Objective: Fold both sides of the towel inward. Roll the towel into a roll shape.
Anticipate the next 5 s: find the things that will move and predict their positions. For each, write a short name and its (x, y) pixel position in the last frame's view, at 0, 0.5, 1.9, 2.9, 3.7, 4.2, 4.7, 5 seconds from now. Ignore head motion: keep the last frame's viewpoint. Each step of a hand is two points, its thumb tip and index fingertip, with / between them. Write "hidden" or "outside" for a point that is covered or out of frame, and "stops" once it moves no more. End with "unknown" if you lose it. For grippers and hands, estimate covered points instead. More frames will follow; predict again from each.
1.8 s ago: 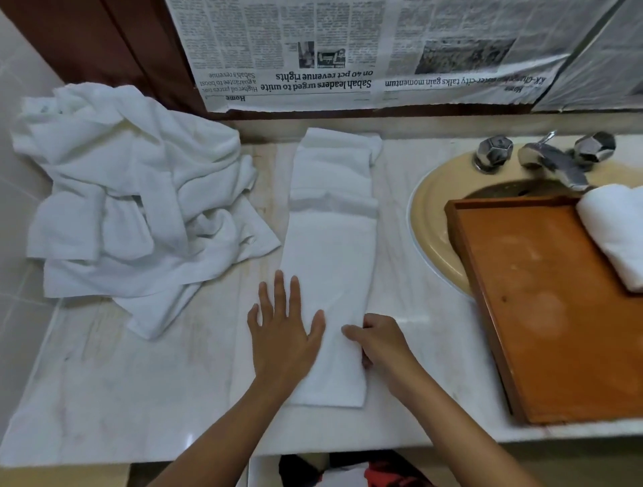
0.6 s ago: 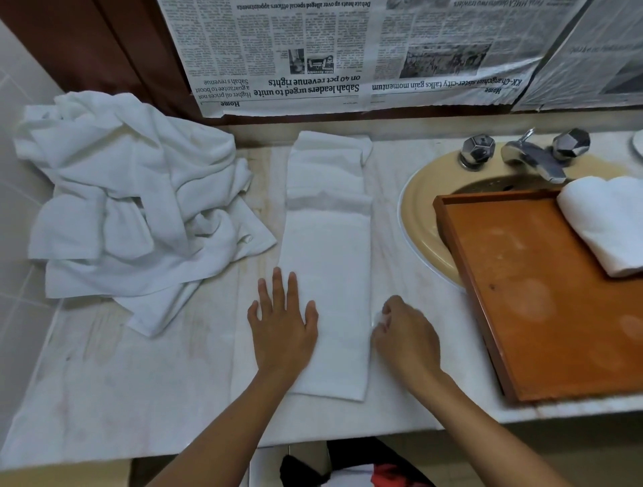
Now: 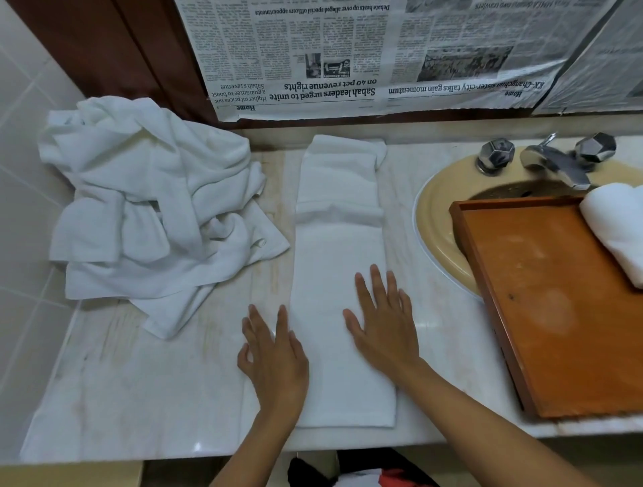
white hand towel: (340, 281) (340, 281) (338, 321) (354, 323) (350, 313) stops
left hand: (288, 337)/(279, 311) (306, 322)/(285, 293) (318, 450)/(321, 427) (309, 417)/(314, 408) (309, 426)/(310, 413) (304, 394)/(295, 411) (302, 422)/(317, 395) (312, 428)/(318, 410)
right hand: (349, 309)/(362, 273) (357, 304)/(361, 275) (389, 419)/(386, 409) (405, 411)/(401, 406) (401, 401)/(391, 389) (397, 396)/(399, 392) (407, 415)/(394, 407) (402, 425)/(394, 410)

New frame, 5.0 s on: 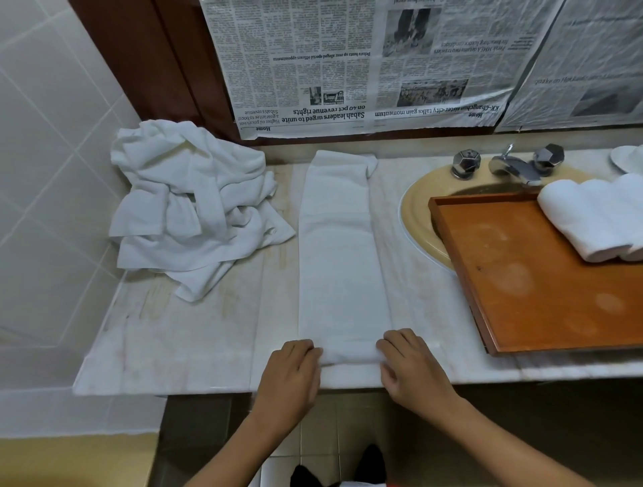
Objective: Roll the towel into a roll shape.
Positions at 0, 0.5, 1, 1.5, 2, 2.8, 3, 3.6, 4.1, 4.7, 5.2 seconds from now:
white hand towel: (340, 261) (339, 259) (341, 263) (341, 264) (344, 261) (344, 262) (344, 262) (342, 272) (342, 273) (341, 269) (342, 279)
left hand: (311, 367)/(317, 355) (312, 341)/(312, 334) (312, 343)/(308, 335) (315, 369)/(316, 351) (314, 348)/(314, 340) (310, 349)/(319, 343) (321, 366)/(317, 341) (309, 341)/(311, 339) (312, 370)/(326, 357) (320, 350)/(324, 333) (318, 333)/(320, 323)
right hand: (388, 370)/(380, 355) (384, 342)/(381, 337) (385, 348)/(389, 343) (386, 371)/(380, 351) (387, 350)/(382, 339) (388, 355)/(384, 342) (388, 357)/(383, 335) (386, 348)/(381, 345) (385, 372)/(373, 354) (373, 365)/(370, 338) (375, 340)/(372, 330)

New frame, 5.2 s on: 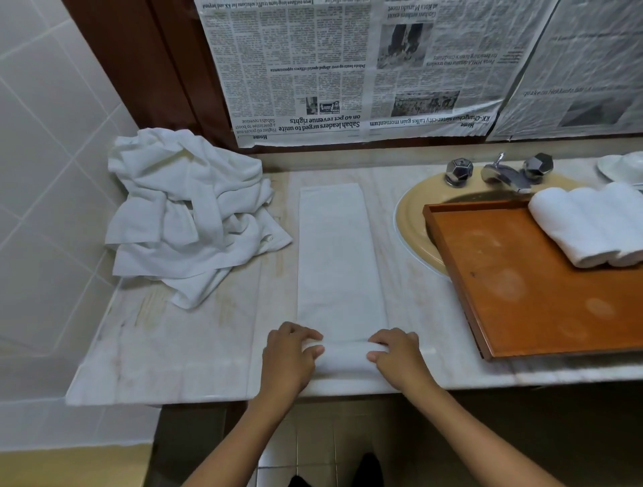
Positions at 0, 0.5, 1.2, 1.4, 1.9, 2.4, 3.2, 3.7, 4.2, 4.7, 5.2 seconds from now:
white hand towel: (339, 285) (339, 282) (338, 297) (339, 297) (338, 294) (338, 302) (338, 299) (341, 311) (340, 311) (341, 326) (340, 326)
left hand: (315, 339)/(317, 330) (326, 365)/(320, 337) (320, 339)/(319, 340) (317, 353)/(319, 351) (333, 373)/(326, 340) (325, 331)/(326, 324) (333, 370)/(325, 339) (331, 335)/(332, 323) (330, 375)/(329, 342) (327, 341)/(328, 328) (327, 362)/(323, 345)
right hand: (372, 346)/(369, 336) (368, 378)/(368, 354) (368, 348)/(361, 337) (366, 352)/(364, 338) (359, 380)/(366, 350) (355, 337)/(357, 328) (357, 374)/(360, 340) (354, 335)/(355, 322) (362, 387)/(362, 344) (357, 343)/(353, 334) (369, 363)/(362, 349)

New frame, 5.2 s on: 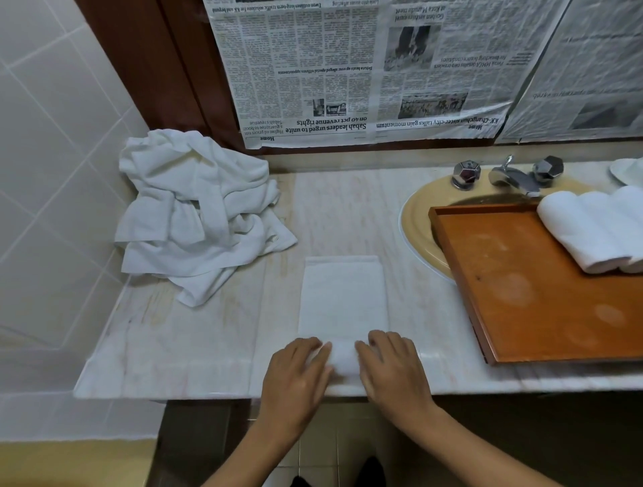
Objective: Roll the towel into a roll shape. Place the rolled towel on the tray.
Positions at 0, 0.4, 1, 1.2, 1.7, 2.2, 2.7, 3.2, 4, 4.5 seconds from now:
white hand towel: (343, 327) (343, 318) (345, 341) (341, 343) (342, 335) (344, 348) (344, 330) (346, 332) (497, 253) (537, 224)
left hand: (329, 363)/(325, 346) (332, 331)/(328, 319) (323, 356)/(327, 348) (328, 379)/(326, 351) (332, 329)/(323, 333) (337, 357)/(330, 339) (331, 304)/(329, 316) (334, 295)/(325, 316) (392, 259)/(384, 251) (401, 240)/(388, 223)
right hand: (370, 365)/(364, 350) (355, 368)/(360, 327) (355, 346)/(361, 331) (354, 367)/(354, 354) (346, 346)/(349, 316) (353, 342)/(358, 337) (343, 351)/(354, 312) (355, 352)/(361, 327) (483, 272)/(506, 260) (528, 233)/(553, 234)

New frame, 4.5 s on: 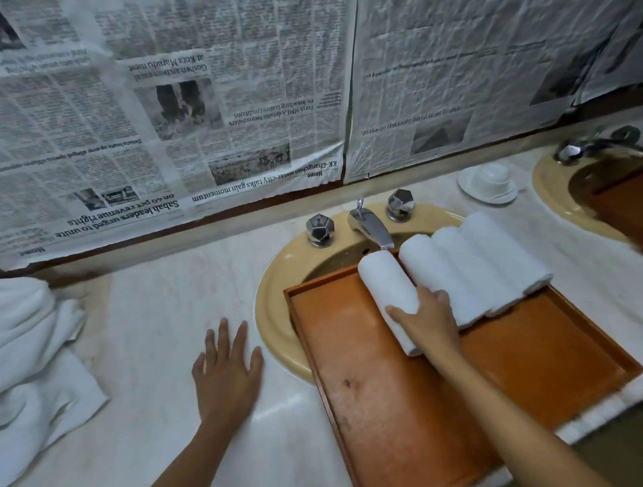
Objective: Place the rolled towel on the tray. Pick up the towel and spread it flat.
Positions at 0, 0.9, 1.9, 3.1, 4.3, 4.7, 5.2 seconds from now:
white hand towel: (392, 299) (408, 296) stops
white hand towel with yellowish stain: (25, 336) (25, 336) (25, 336) (158, 417) (223, 406) (223, 406) (210, 401)
left hand: (253, 349)/(240, 323) (256, 357)/(246, 332) outside outside (141, 448)/(105, 459) (112, 459)/(123, 445) outside
right hand: (389, 305)/(415, 294) (357, 347)/(359, 316) (173, 419)/(189, 379) outside (244, 445)/(237, 442) (227, 420)/(223, 423) (257, 379)/(253, 379)

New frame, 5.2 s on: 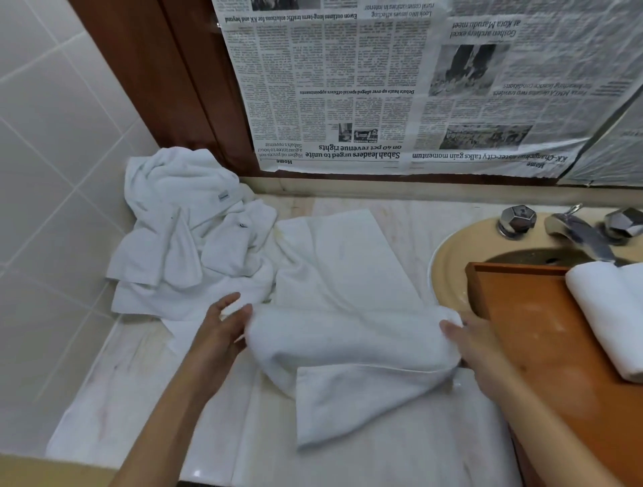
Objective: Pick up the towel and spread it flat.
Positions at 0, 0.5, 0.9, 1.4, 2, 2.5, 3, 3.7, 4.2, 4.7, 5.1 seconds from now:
white hand towel with yellowish stain: (350, 329) (349, 326) (347, 321) (354, 347) (348, 362) (357, 358) (372, 369) (378, 374) (379, 381) (363, 376) (362, 362)
left hand: (251, 310)/(246, 295) (280, 340)/(278, 340) (265, 296)/(266, 298) (285, 354)/(263, 361) (277, 381)/(252, 392) (283, 334)/(275, 341) (300, 320)/(299, 330) (327, 334)/(327, 336) (352, 331)/(341, 317) (290, 325)/(294, 343) (273, 245)/(270, 256)
right hand: (442, 324)/(434, 323) (426, 350)/(417, 347) (435, 300)/(418, 294) (418, 348)/(434, 357) (431, 382)/(461, 393) (445, 350)/(447, 359) (428, 323)/(436, 333) (436, 349)/(449, 357) (430, 339)/(429, 342) (425, 334)/(427, 337) (446, 278)/(445, 276)

